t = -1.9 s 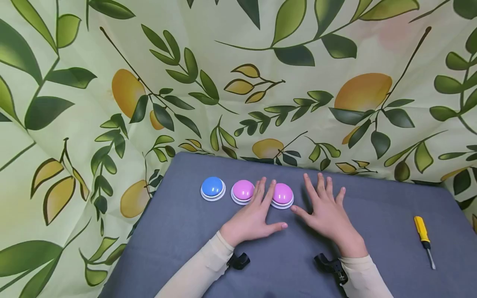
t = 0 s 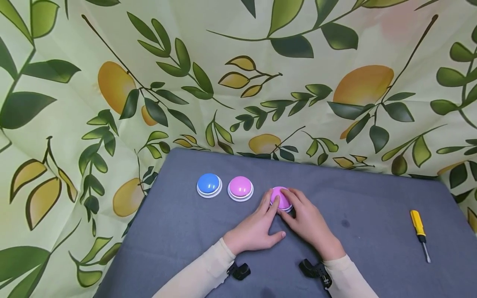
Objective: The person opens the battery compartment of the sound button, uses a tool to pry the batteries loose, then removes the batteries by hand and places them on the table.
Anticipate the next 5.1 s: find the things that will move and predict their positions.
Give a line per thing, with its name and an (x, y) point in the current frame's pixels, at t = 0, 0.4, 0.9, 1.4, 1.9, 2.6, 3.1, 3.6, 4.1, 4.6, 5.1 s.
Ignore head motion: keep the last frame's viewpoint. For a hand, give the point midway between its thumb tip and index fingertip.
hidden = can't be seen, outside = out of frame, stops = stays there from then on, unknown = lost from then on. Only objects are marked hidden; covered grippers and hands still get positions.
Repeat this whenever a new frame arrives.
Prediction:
pink sound button with white base: (280, 199) (283, 208) (284, 214) (285, 217) (285, 222) (285, 220) (286, 220) (287, 220) (285, 218) stops
left hand: (285, 216) (287, 226) (286, 231) (286, 231) (285, 232) (285, 229) (286, 229) (283, 219) stops
right hand: (283, 202) (286, 211) (287, 218) (288, 221) (288, 225) (288, 224) (288, 222) (290, 216) (292, 216) stops

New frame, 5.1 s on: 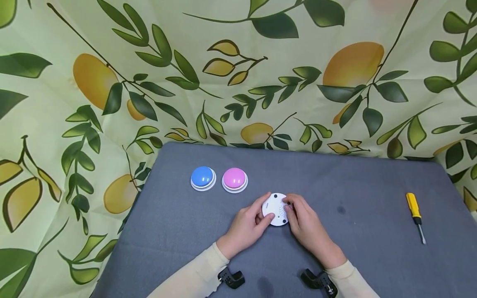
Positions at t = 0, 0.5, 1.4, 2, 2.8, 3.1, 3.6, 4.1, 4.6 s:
white battery cover: (272, 208) (273, 209) (274, 215) (274, 216) (272, 219) (272, 219) (272, 219) hidden hidden
left hand: (275, 207) (276, 214) (276, 212) (277, 214) stops
right hand: (288, 206) (281, 209) (276, 217) (278, 218) (277, 220) (278, 221) stops

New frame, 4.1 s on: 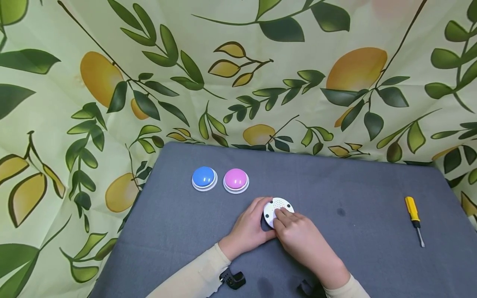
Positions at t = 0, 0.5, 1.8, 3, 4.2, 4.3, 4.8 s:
right hand: (280, 225) (282, 224) (278, 221) (289, 216) (338, 189) stops

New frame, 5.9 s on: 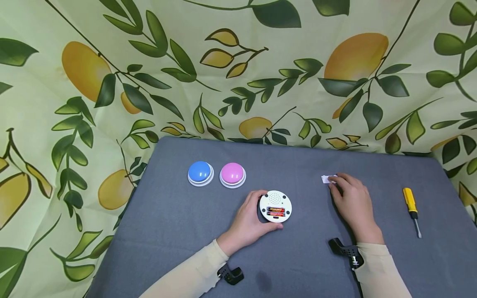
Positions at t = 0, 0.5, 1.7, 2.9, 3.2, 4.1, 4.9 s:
yellow-handled screwdriver: (412, 211) (412, 211) (397, 199) (304, 196) (299, 199) (307, 199) (307, 200)
right hand: (335, 182) (348, 177) (407, 196) (309, 195) (301, 200) (310, 197) (311, 199)

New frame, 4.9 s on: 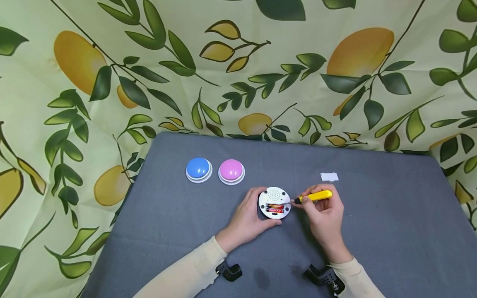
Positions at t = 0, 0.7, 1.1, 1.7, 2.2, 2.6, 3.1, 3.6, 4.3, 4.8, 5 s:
yellow-handled screwdriver: (307, 198) (303, 202) (309, 198) (313, 196) (316, 196) (318, 195) (315, 194) (306, 196) (308, 196) (310, 197) (312, 197)
red battery: (275, 210) (274, 210) (273, 210) (274, 209) (275, 208) (280, 204) (275, 192) stops
left hand: (277, 207) (276, 206) (276, 206) (277, 206) (279, 209) (275, 210) (276, 217) (278, 214) stops
right hand: (311, 197) (303, 201) (312, 196) (319, 192) (322, 191) (324, 190) (321, 190) (309, 195) (312, 194) (314, 192) (316, 192)

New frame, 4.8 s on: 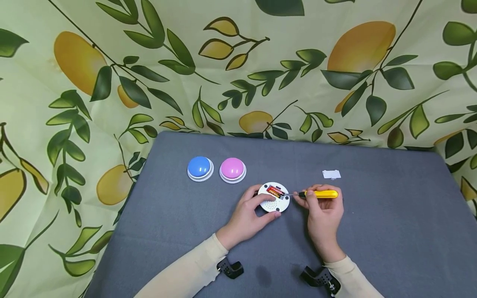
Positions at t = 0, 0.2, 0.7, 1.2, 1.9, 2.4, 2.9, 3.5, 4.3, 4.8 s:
yellow-handled screwdriver: (311, 195) (313, 194) (313, 195) (337, 185) (379, 180) (413, 195) (420, 203) (420, 211) stops
red battery: (277, 190) (276, 190) (276, 189) (277, 190) (277, 190) (277, 191) (279, 191) (281, 193) (281, 197) (283, 199)
right hand: (315, 190) (318, 190) (318, 191) (339, 177) (384, 178) (421, 192) (429, 197) (350, 174) (285, 203) (284, 206)

